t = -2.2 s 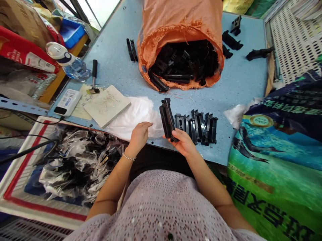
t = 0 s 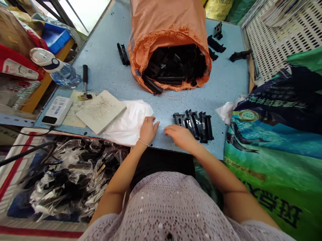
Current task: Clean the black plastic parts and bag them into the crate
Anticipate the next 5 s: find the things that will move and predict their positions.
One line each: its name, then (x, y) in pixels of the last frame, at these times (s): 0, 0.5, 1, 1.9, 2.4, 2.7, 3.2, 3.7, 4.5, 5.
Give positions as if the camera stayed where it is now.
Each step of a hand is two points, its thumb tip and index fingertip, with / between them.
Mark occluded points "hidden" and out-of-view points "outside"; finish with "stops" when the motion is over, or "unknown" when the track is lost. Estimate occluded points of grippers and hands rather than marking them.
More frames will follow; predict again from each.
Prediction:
black plastic part: (179, 121) (173, 104) (164, 114) (157, 124) (66, 175) (41, 182) hidden hidden hidden hidden
black plastic part: (190, 125) (190, 125) (190, 125) (190, 125) (190, 125) (190, 125) (164, 128) (120, 96) (123, 100) (123, 103)
clear plastic bag: hidden (150, 123) (152, 125) (154, 124) (76, 169) (29, 188) hidden hidden hidden hidden
clear plastic bag: hidden hidden hidden hidden hidden hidden (139, 118) (134, 123) (131, 120) (130, 121)
left hand: (156, 122)/(153, 120) (148, 122)/(144, 123) (142, 122)/(145, 122) (156, 145)/(165, 129) (49, 180)/(48, 178) (56, 173)/(42, 181) (139, 118)/(138, 120) (130, 117)/(120, 118) (121, 124)/(114, 123) (124, 122)/(116, 123)
right hand: (167, 134)/(159, 135) (172, 114)/(168, 110) (168, 120)/(164, 124) (163, 130)/(158, 126) (174, 138)/(170, 132) (186, 137)/(192, 134) (179, 136)/(178, 131) (132, 112)/(133, 113) (147, 123)/(147, 125) (140, 120)/(139, 122)

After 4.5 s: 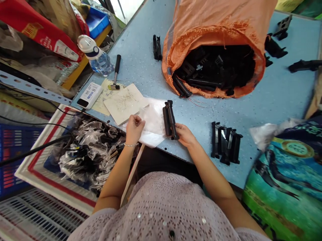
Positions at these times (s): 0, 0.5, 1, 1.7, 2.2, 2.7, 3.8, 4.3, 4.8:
black plastic part: (170, 120) (165, 117) (161, 116) (165, 135) (146, 136) hidden hidden hidden hidden
black plastic part: (219, 141) (219, 141) (219, 141) (219, 141) (219, 141) (219, 141) (176, 120) (167, 133) (128, 169)
clear plastic bag: (152, 120) (152, 123) (154, 129) (158, 129) (146, 129) hidden hidden hidden hidden
clear plastic bag: hidden hidden hidden hidden hidden hidden (161, 128) (163, 132) (133, 153)
left hand: (142, 122)/(136, 120) (146, 122)/(138, 121) (153, 125)/(143, 122) (142, 125)/(146, 111) (153, 158)/(158, 149) unknown
right hand: (168, 128)/(167, 129) (162, 124)/(160, 125) (159, 124)/(156, 124) (168, 139)/(163, 137) (157, 144)/(153, 138) (159, 140)/(157, 135) (175, 130)/(171, 128) (169, 140)/(166, 140) (179, 152)/(173, 147)

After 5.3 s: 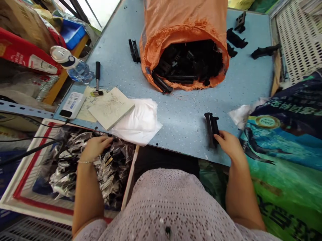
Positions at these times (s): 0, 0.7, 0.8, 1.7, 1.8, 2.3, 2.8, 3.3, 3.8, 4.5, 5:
black plastic part: (212, 129) (145, 108) (149, 109) (130, 136) (120, 155) hidden hidden hidden hidden hidden hidden
black plastic part: (162, 84) (162, 84) (162, 84) (162, 84) (162, 84) (162, 84) (162, 84) (165, 86) (193, 122) (199, 119) (212, 129)
black plastic part: hidden hidden hidden hidden hidden hidden hidden (185, 77) (185, 77) (182, 76) (180, 106)
clear plastic bag: hidden (143, 123) (143, 121) (131, 132) (124, 147) hidden hidden hidden hidden hidden hidden
right hand: (210, 135)/(210, 134) (147, 114)/(146, 115) (147, 114)/(147, 116) (144, 134)/(139, 123) (142, 133)/(138, 124) (143, 131)/(142, 129) (133, 118)/(126, 116) (167, 92)/(167, 93) (188, 105)/(184, 109) (185, 77)/(183, 75) (178, 113)/(172, 112)

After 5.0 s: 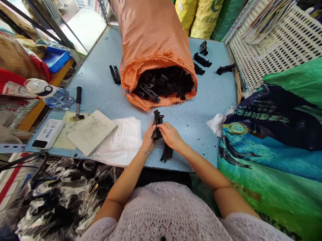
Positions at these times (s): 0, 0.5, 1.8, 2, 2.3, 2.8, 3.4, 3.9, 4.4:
black plastic part: (157, 125) (158, 109) (149, 138) (155, 139) (166, 149) (186, 146) stops
black plastic part: (149, 92) (149, 92) (149, 92) (149, 92) (148, 93) (147, 132) (149, 139) (177, 143) (177, 143)
left hand: (153, 125)/(153, 120) (154, 113)/(151, 106) (150, 138)/(146, 126) (156, 140)/(152, 132) (163, 148)/(159, 141) (137, 126)/(147, 124) (147, 133)/(143, 126) (150, 140)/(148, 135) unknown
right hand: (158, 131)/(153, 130) (163, 110)/(160, 110) (154, 143)/(158, 145) (158, 138)/(160, 142) (150, 100)/(152, 93) (152, 133)/(154, 141) (150, 145)/(156, 147) (140, 104)/(137, 102) (154, 134)/(154, 131)

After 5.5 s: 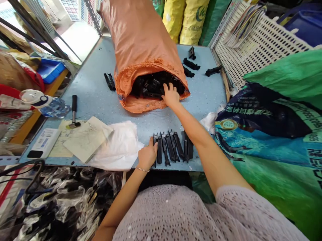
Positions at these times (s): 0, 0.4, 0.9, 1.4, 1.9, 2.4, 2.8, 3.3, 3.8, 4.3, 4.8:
black plastic part: (157, 149) (163, 136) stops
black plastic part: hidden (157, 119) (144, 140) (156, 144) (156, 156) (150, 142) (125, 132) (130, 132) (128, 151) (109, 157) (67, 189)
clear plastic bag: hidden hidden hidden hidden (124, 145) (122, 143) (121, 149) (122, 145) (124, 150) (107, 154) (65, 190)
left hand: (154, 144)/(148, 138) (143, 126)/(148, 122) (144, 136)/(139, 126) (152, 139)/(152, 139) (114, 146)/(116, 143) (107, 142)/(105, 141) (120, 147)/(108, 139) (111, 146)/(112, 142) (109, 148)/(112, 137) (118, 177)/(121, 167) (70, 190)/(75, 186)
right hand: (162, 97)/(162, 88) (162, 126)/(160, 120) (149, 138)/(151, 143) (185, 144)/(180, 140) (167, 157)/(160, 149) (149, 153)/(146, 150) (128, 143)/(123, 141) (132, 142)/(127, 140) (133, 154)/(130, 163) (122, 169)/(116, 162) (120, 178)/(116, 178)

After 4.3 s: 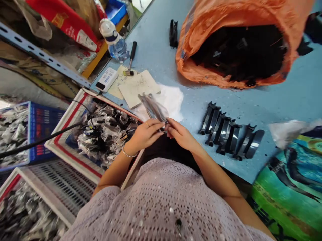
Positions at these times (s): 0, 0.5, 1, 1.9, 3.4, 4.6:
black plastic part: (218, 128) (218, 128) (218, 128) (218, 128) (221, 127) (179, 99)
black plastic part: (209, 118) (209, 118) (211, 121) (193, 106) (126, 133) hidden
black plastic part: (155, 112) (112, 122) hidden hidden hidden hidden
clear plastic bag: (153, 108) (111, 122) hidden hidden hidden hidden
clear plastic bag: hidden hidden (165, 108) (170, 108) (126, 128) hidden
left hand: (158, 133)/(163, 126) (114, 124)/(116, 124) (141, 115)/(140, 119) (167, 108)/(164, 108) (128, 136)/(131, 133) (155, 103)/(155, 103)
right hand: (163, 128)/(158, 120) (156, 135)/(152, 133) (211, 126)/(211, 126) (190, 112)/(185, 113) (203, 126)/(201, 125) (174, 103)/(173, 105)

